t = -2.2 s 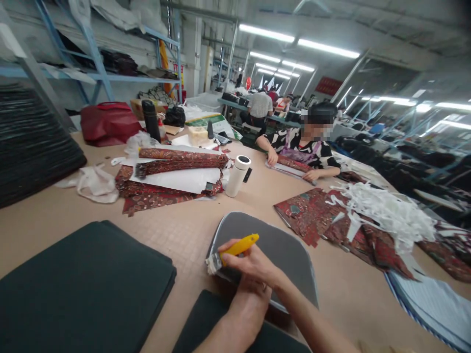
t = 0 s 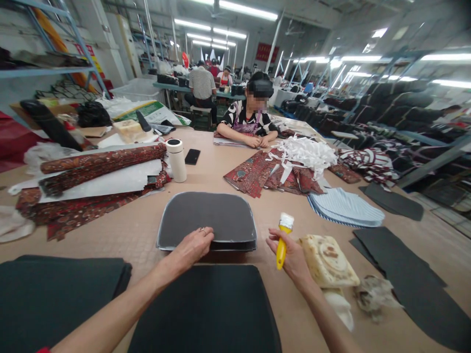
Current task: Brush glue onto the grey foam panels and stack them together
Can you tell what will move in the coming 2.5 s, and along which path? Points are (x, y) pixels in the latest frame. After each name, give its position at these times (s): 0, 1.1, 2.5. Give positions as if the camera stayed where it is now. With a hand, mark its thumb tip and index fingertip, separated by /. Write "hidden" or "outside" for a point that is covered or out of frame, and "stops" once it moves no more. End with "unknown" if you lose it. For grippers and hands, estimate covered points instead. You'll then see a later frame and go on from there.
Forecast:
yellow-handled glue brush: (283, 241) (308, 266) outside
grey foam panel: (208, 218) (210, 195) (202, 345)
left hand: (208, 239)/(212, 242) (58, 247)/(115, 225) outside/(125, 329)
right hand: (268, 241)/(269, 232) (273, 247)/(281, 238) outside/(277, 321)

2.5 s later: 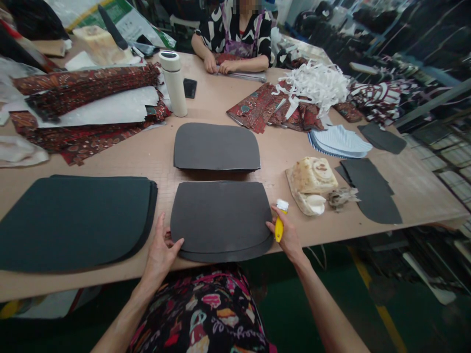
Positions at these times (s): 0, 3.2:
yellow-handled glue brush: (280, 222) (276, 210)
grey foam panel: (221, 217) (236, 191)
right hand: (268, 222)/(271, 208) (273, 212)/(268, 209)

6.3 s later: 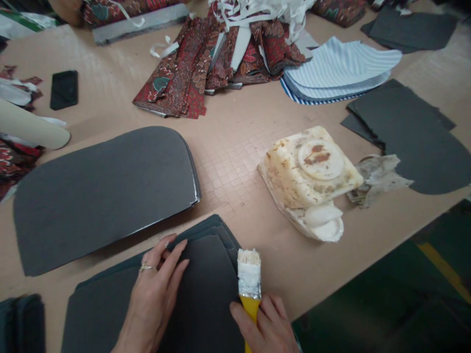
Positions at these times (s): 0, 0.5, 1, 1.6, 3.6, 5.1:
yellow-handled glue brush: (249, 299) (248, 296) (246, 298) (221, 303) hidden (240, 326)
grey foam panel: (177, 309) (180, 310) (173, 318) outside outside outside
left hand: (183, 263)/(185, 244) (188, 255)/(190, 243) (187, 255)/(189, 243) (167, 305)/(170, 278) outside outside
right hand: (250, 315)/(233, 306) (247, 310)/(231, 305) (245, 313)/(232, 303) (205, 308)/(201, 298) unknown

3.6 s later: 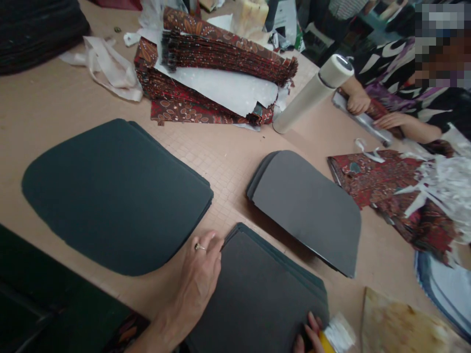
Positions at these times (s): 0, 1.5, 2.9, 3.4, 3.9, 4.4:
grey foam panel: (254, 302) (268, 336) (280, 323) (271, 316) (260, 314) (260, 314)
dark green panel: (116, 196) (116, 196) (116, 196) (116, 196) (128, 189) (191, 219)
left hand: (218, 255)/(232, 244) (224, 303)/(238, 273) (246, 321)/(245, 272) (227, 307)/(212, 262) (147, 224)/(153, 222) outside/(291, 332)

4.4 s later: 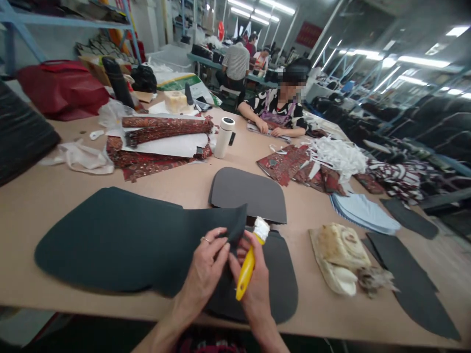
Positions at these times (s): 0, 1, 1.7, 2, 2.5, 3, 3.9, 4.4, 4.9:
yellow-handled glue brush: (251, 259) (306, 209) (226, 172) (223, 170) (240, 155) (281, 169) (302, 197) (314, 225) (272, 190)
dark green panel: (180, 245) (238, 247) stops
left hand: (226, 244)/(232, 242) (251, 220)/(256, 207) (248, 215)/(251, 206) (247, 210)/(250, 204) (248, 216)/(250, 203) (235, 210)/(250, 201) (241, 206)/(250, 201) (242, 211)/(252, 201) unknown
right hand: (230, 254)/(243, 233) (302, 203)/(290, 199) (219, 173)/(218, 174) (218, 167)/(217, 169) (237, 154)/(235, 156) (276, 165)/(273, 169) (297, 192)/(294, 194) (300, 214)/(298, 211) unknown

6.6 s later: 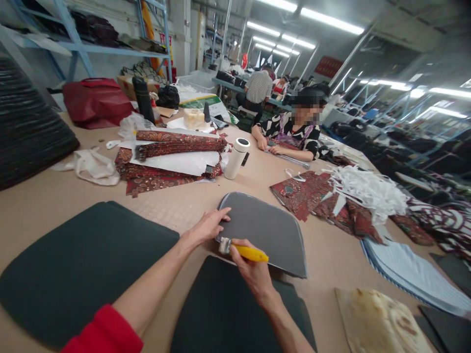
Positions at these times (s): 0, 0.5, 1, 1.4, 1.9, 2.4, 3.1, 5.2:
yellow-handled glue brush: (243, 251) (271, 261) (358, 287) (333, 264) (286, 204) (248, 183) (267, 186) hidden
grey foam panel: (262, 231) (262, 231) (262, 231) (262, 231) (262, 231) (262, 231) (262, 231) (295, 333)
left hand: (219, 226)/(231, 210) (219, 229)/(231, 209) (234, 234)/(244, 219) (247, 250)/(264, 231) (249, 255)/(261, 240) (247, 247)/(256, 241) (247, 247)/(256, 240) (200, 282)/(215, 265)
right hand: (231, 248)/(229, 245) (264, 257)/(261, 255) (342, 273)/(335, 273) (322, 252)/(314, 251) (279, 201)/(273, 198) (242, 184)/(239, 182) (262, 186)/(259, 185) unknown

